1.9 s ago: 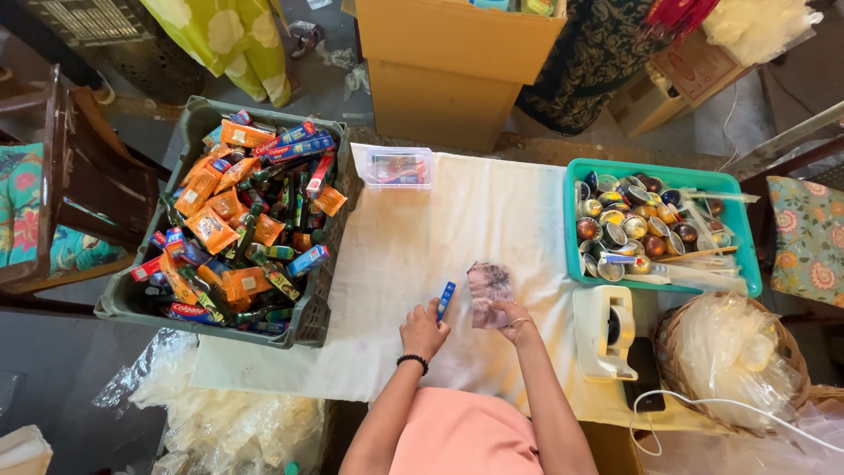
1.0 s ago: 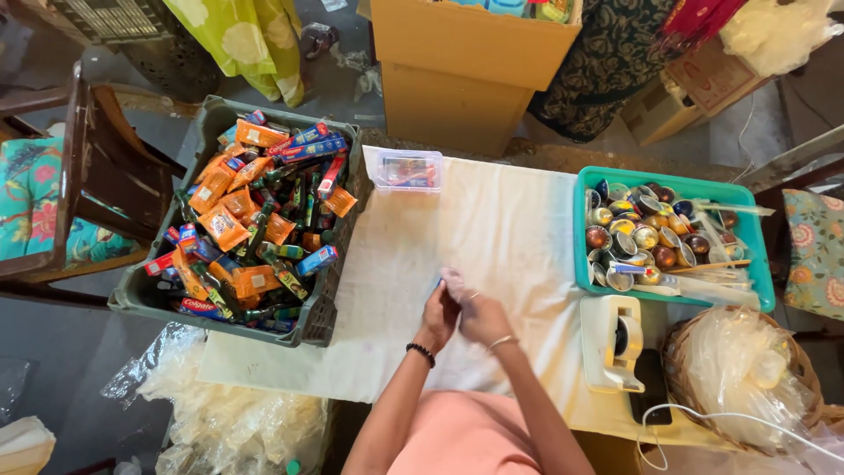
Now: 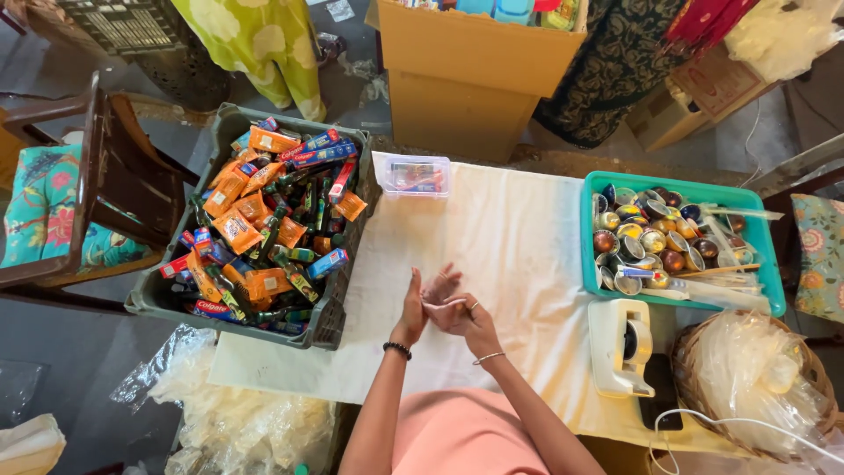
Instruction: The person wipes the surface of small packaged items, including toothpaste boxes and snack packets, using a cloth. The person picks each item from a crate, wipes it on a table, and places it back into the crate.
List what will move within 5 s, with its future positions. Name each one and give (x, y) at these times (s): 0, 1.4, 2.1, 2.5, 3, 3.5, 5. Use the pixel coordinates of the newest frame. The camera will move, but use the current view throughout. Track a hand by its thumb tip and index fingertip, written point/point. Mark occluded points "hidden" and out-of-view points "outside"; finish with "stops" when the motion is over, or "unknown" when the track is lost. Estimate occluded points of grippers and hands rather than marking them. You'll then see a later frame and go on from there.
small red and blue toothpaste box: hidden (462, 284) (446, 312) (456, 328) (450, 316) (453, 326) (443, 267)
pinkish patterned wiping cloth: (442, 296) (457, 307) (461, 291) (479, 288) (444, 284) (459, 293) (438, 285)
left hand: (411, 268)/(447, 260) (461, 309)/(468, 296) (454, 313)/(459, 298) (451, 316)/(464, 311) (451, 301)/(456, 292) (451, 316)/(458, 307) (435, 301)/(412, 284)
right hand: (453, 320)/(445, 307) (464, 308)/(463, 308) (451, 284)/(466, 280) (480, 275)/(490, 283) (453, 287)/(450, 295) (443, 292)/(445, 298) (427, 288)/(425, 298)

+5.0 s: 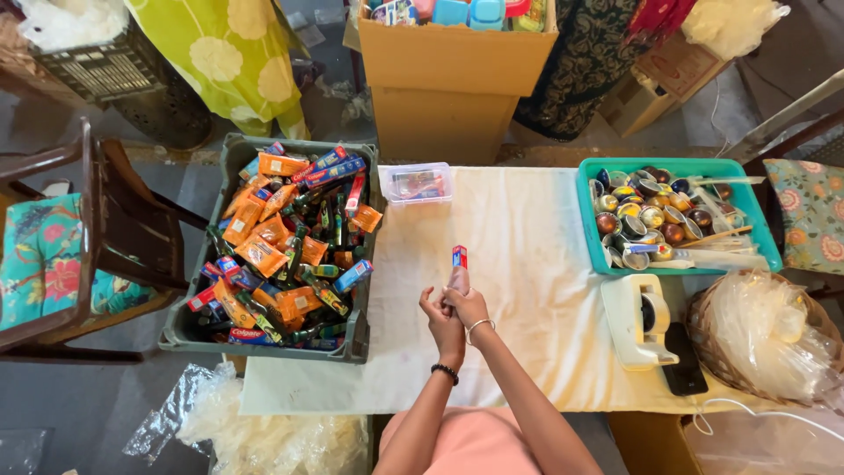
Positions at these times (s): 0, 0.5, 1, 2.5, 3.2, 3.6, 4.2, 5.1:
small red and blue toothpaste box: (459, 265) (456, 287) (460, 299) (476, 292) (466, 292) (473, 288) (465, 298) (477, 297)
pinkish patterned wiping cloth: (456, 284) (457, 306) (460, 322) (461, 299) (483, 274) (463, 293) (467, 304) (448, 300)
left hand: (457, 299)/(431, 287) (453, 312)/(441, 301) (453, 326)/(452, 308) (453, 304)/(456, 306) (451, 306)/(451, 305) (454, 304)/(454, 301) (461, 308)/(459, 312) (448, 311)/(434, 282)
right hand: (446, 288)/(446, 299) (449, 310)/(446, 321) (451, 321)/(448, 331) (461, 311)/(455, 296) (485, 273)/(482, 268) (466, 300)/(457, 291) (470, 308)/(465, 301) (464, 314)/(451, 303)

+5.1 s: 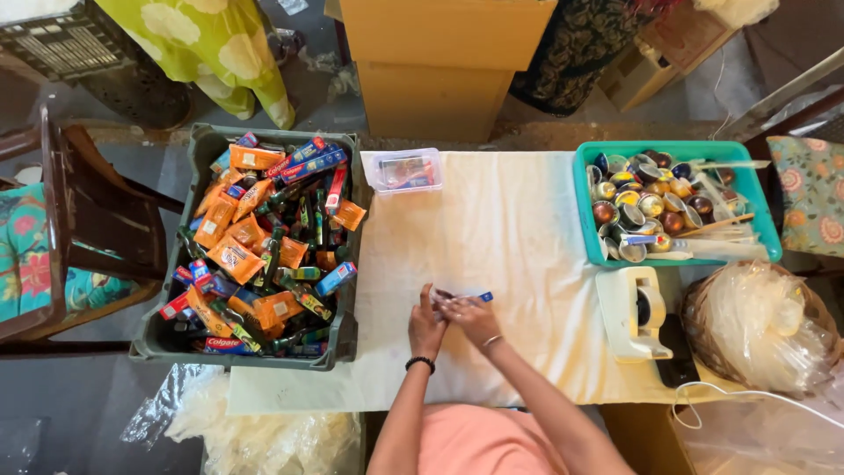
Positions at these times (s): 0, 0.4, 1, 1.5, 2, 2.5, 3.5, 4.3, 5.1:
small red and blue toothpaste box: (472, 300) (464, 306) (464, 301) (446, 289) (460, 257) (478, 291) (482, 314) (485, 270) (456, 267)
pinkish patterned wiping cloth: (442, 302) (519, 277) (446, 310) (505, 292) (447, 283) (508, 251) (491, 272) (481, 286) (447, 290)
left hand: (441, 314)/(427, 285) (447, 319)/(439, 301) (441, 318)/(428, 292) (437, 308)/(430, 299) (450, 296)/(454, 289) (466, 316)/(470, 300) (475, 324)/(482, 309) (476, 313)/(482, 304) (445, 308)/(439, 311)
right hand: (458, 316)/(445, 305) (520, 288)/(510, 279) (454, 315)/(443, 304) (508, 300)/(501, 297) (450, 282)/(466, 270) (503, 240)/(507, 252) (487, 256)/(486, 263) (466, 286)/(479, 273) (437, 279)/(443, 283)

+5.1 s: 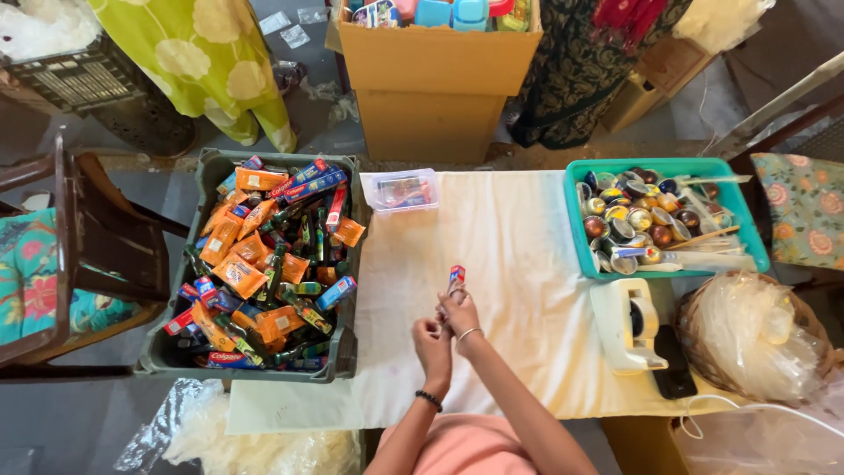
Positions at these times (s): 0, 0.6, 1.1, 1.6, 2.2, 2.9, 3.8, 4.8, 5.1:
small red and blue toothpaste box: (456, 281) (452, 299) (426, 311) (417, 323) (433, 338) (452, 356) (443, 359) (452, 334) (455, 325)
pinkish patterned wiping cloth: (448, 303) (445, 330) (439, 333) (439, 344) (434, 332) (441, 308) hidden (440, 338) (471, 283)
left hand: (446, 321)/(441, 324) (445, 335)/(434, 312) (423, 326)/(434, 325) (414, 319)/(420, 316) (436, 329)/(443, 315) (421, 333)/(449, 334) (431, 345)/(438, 350) (436, 309)/(455, 307) (443, 310)/(462, 319)
right hand: (438, 292)/(444, 296) (442, 314)/(444, 319) (432, 330)/(434, 321) (438, 341)/(438, 323) (438, 314)/(447, 286) (435, 304)/(431, 294) (422, 316)/(406, 310) (430, 300)/(431, 278) (470, 256)/(471, 258)

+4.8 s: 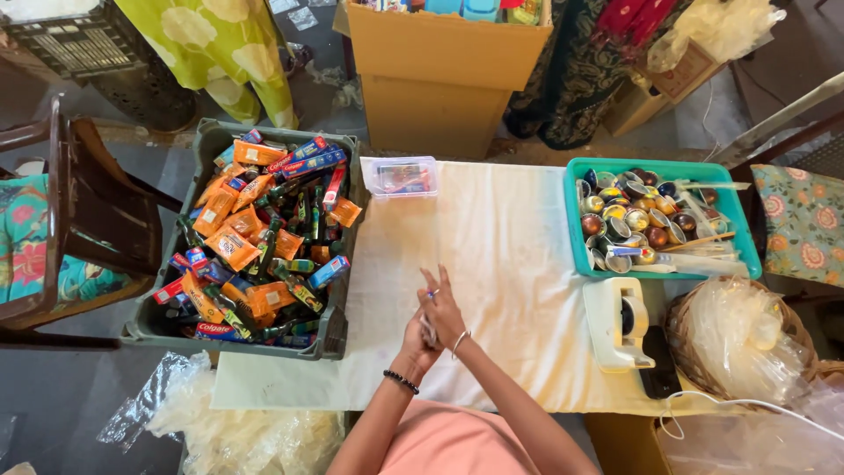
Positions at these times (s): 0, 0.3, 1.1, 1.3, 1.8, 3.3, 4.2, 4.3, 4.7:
small red and blue toothpaste box: (441, 326) (444, 317) (433, 289) (433, 313) hidden (445, 319) (367, 275) stops
pinkish patterned wiping cloth: (429, 329) (463, 276) (428, 316) (445, 299) (417, 311) (460, 270) (515, 346) (513, 348) (511, 340)
left hand: (426, 301)/(445, 299) (433, 302)/(451, 311) (422, 296)/(440, 291) (428, 295)/(437, 303) (414, 302)/(416, 305) (441, 302)/(453, 297) (435, 326)/(442, 303) (451, 325)/(456, 303) (386, 233)/(382, 201)
right hand: (420, 291)/(424, 269) (464, 250)/(464, 252) (418, 285)/(428, 254) (443, 262)/(436, 258) (412, 326)/(414, 310) (456, 246)/(453, 260) (509, 328)/(507, 340) (509, 328)/(507, 340) (502, 332)/(503, 343)

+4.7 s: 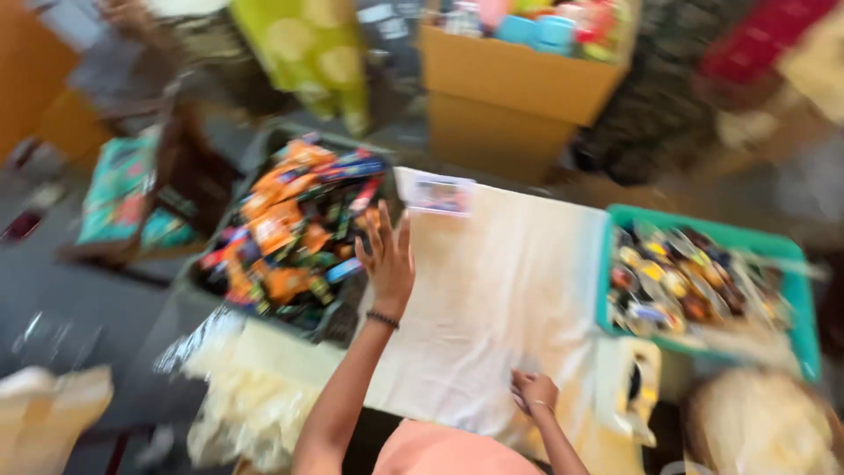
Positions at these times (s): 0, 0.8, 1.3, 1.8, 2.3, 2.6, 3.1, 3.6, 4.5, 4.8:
orange snack packet: (274, 231) (274, 231) (274, 231) (262, 241) (252, 249) (248, 245) (415, 297) (464, 314) (468, 330) (469, 330)
left hand: (405, 246)/(405, 215) (373, 229)/(345, 200) (345, 217)/(327, 202) (292, 229)/(276, 210) (282, 237)/(282, 223) (279, 231)/(276, 222) (407, 294)/(411, 279) (446, 352)/(454, 339) (456, 363)/(461, 342) (457, 369)/(470, 342)

